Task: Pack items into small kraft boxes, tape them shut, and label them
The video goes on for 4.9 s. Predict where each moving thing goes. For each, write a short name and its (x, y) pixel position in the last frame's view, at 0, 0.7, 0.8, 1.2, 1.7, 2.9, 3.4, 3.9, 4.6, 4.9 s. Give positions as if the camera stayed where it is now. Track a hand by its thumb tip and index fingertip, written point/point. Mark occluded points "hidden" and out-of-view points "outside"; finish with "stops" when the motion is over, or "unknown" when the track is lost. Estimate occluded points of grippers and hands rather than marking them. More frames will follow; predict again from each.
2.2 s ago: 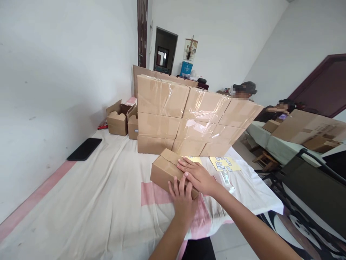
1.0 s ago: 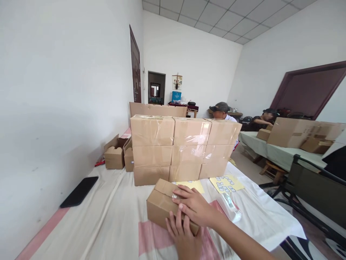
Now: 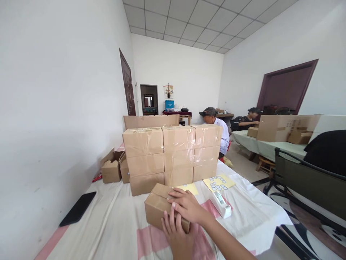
small kraft box with white label: (165, 207) (165, 207) (164, 207) (164, 205) (164, 207) (169, 205) (171, 205) (172, 211) (173, 207) (184, 200)
left hand: (187, 217)/(180, 213) (188, 218)/(179, 215) (188, 219)/(179, 217) (186, 222)/(176, 216) (186, 223)/(178, 219) (182, 219)/(171, 211) unknown
right hand: (172, 204)/(167, 202) (172, 209)/(167, 201) (171, 213)/(167, 202) (171, 218)/(168, 200) (180, 232)/(168, 200) (178, 231)/(173, 205) (179, 233)/(175, 206) (189, 244)/(189, 202) (196, 229)/(191, 212) (202, 221)/(199, 211)

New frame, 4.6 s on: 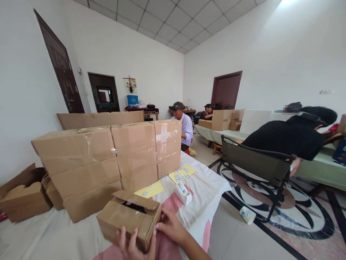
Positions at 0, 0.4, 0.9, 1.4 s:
small kraft box with white label: (130, 219) (141, 206) (209, 170) (202, 157)
left hand: (151, 229)/(137, 231) (158, 227)/(141, 221) (208, 181)/(210, 171) (204, 165)/(203, 160)
right hand: (155, 233)/(153, 215) (160, 222)/(160, 211) (216, 183)/(218, 181) (211, 180)/(211, 174)

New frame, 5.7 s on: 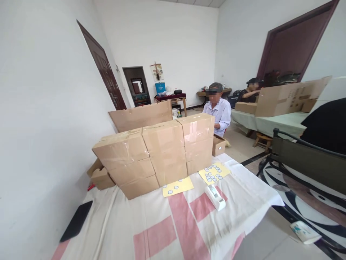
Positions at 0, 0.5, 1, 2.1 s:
red snack packet: (91, 187) (91, 187) (91, 187) (82, 183)

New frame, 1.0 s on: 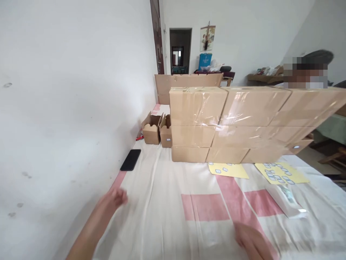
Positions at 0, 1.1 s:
left hand: (119, 184)/(125, 185) (140, 135)/(136, 134)
right hand: (228, 216)/(231, 227) (154, 147)/(155, 142)

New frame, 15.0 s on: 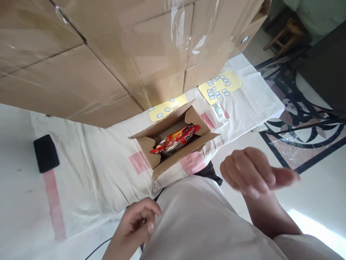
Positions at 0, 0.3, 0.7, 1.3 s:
right hand: (282, 184)/(247, 191) (214, 126)/(211, 132) (204, 131)/(196, 137) (201, 140)/(192, 129)

